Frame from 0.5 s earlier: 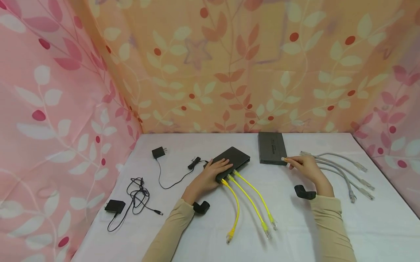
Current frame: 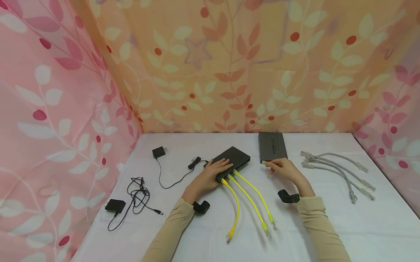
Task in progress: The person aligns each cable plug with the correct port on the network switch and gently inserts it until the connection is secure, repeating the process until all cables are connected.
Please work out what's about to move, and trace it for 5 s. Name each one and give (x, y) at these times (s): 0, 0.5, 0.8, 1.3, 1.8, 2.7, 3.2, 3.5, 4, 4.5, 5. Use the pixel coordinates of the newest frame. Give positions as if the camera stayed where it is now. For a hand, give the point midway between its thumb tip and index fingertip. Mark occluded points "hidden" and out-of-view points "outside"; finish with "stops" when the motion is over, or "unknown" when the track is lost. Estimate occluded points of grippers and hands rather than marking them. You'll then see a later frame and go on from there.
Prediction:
orange ethernet cable: (269, 164) (278, 188) (269, 189) (263, 188) (261, 188) (260, 187) (260, 187) (260, 187) (260, 185) (254, 174) (252, 172)
black network switch: (230, 162) (230, 162) (230, 162) (230, 161) (230, 161) (229, 161) (230, 161) (229, 161) (228, 161) (223, 159) (220, 157)
golden yellow ethernet cable: (238, 206) (238, 206) (238, 206) (238, 206) (238, 206) (238, 206) (238, 206) (238, 206) (238, 206) (243, 199) (242, 193)
yellow ethernet cable: (252, 202) (252, 202) (252, 202) (252, 202) (252, 202) (252, 202) (252, 202) (252, 202) (252, 202) (253, 193) (252, 187)
yellow ethernet cable: (259, 194) (259, 194) (259, 194) (259, 194) (259, 194) (259, 194) (259, 194) (259, 194) (259, 194) (259, 184) (256, 178)
right hand: (268, 166) (254, 172) (249, 175) (245, 175) (243, 174) (241, 171) stops

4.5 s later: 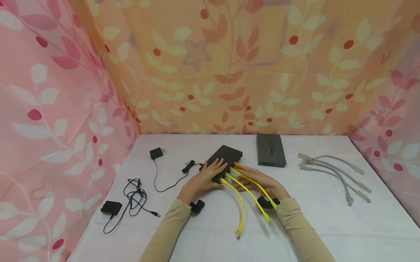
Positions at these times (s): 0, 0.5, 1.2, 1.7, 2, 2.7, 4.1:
orange ethernet cable: (253, 175) (251, 173) (246, 161) (242, 152) (241, 151) (236, 146) (232, 144)
black network switch: (222, 161) (218, 159) (212, 154) (208, 151) (206, 150) (202, 146) (200, 144)
golden yellow ethernet cable: (241, 201) (241, 195) (241, 180) (242, 167) (240, 165) (233, 159) (232, 158)
yellow ethernet cable: (252, 195) (251, 189) (246, 173) (244, 164) (242, 162) (234, 156) (233, 155)
yellow ethernet cable: (258, 186) (255, 180) (248, 167) (244, 158) (242, 155) (235, 150) (234, 148)
right hand: (238, 170) (241, 172) (244, 172) (253, 163) (250, 162) (244, 154) (243, 153)

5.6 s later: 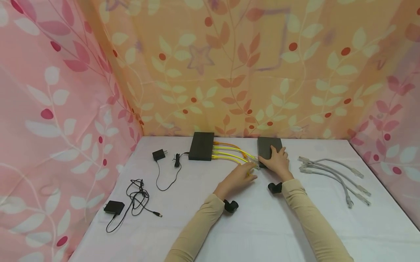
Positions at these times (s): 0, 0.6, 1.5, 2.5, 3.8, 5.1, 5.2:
gray network switch: (270, 152) (270, 153) (271, 155) hidden (275, 171) (275, 175) (275, 174)
left hand: (256, 171) (266, 175) (272, 182) unknown

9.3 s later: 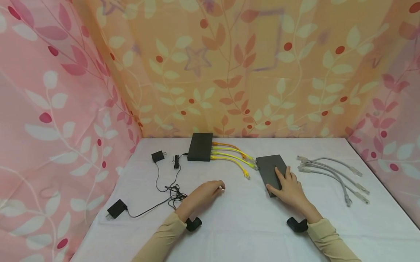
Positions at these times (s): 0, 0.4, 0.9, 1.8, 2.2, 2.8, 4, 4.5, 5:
black power adapter with cord: (117, 209) (119, 209) (131, 207) (148, 205) (151, 205) stops
left hand: (222, 192) (231, 191) (243, 189) (261, 192) (265, 191) stops

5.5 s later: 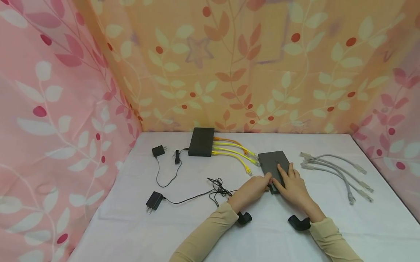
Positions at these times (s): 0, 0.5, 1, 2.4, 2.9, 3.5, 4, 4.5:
gray network switch: (276, 172) (276, 173) (276, 174) (276, 176) (276, 176) (277, 176) (278, 177) (277, 181)
left hand: (271, 187) (269, 188) (265, 190) (254, 173) (257, 167) (262, 172) stops

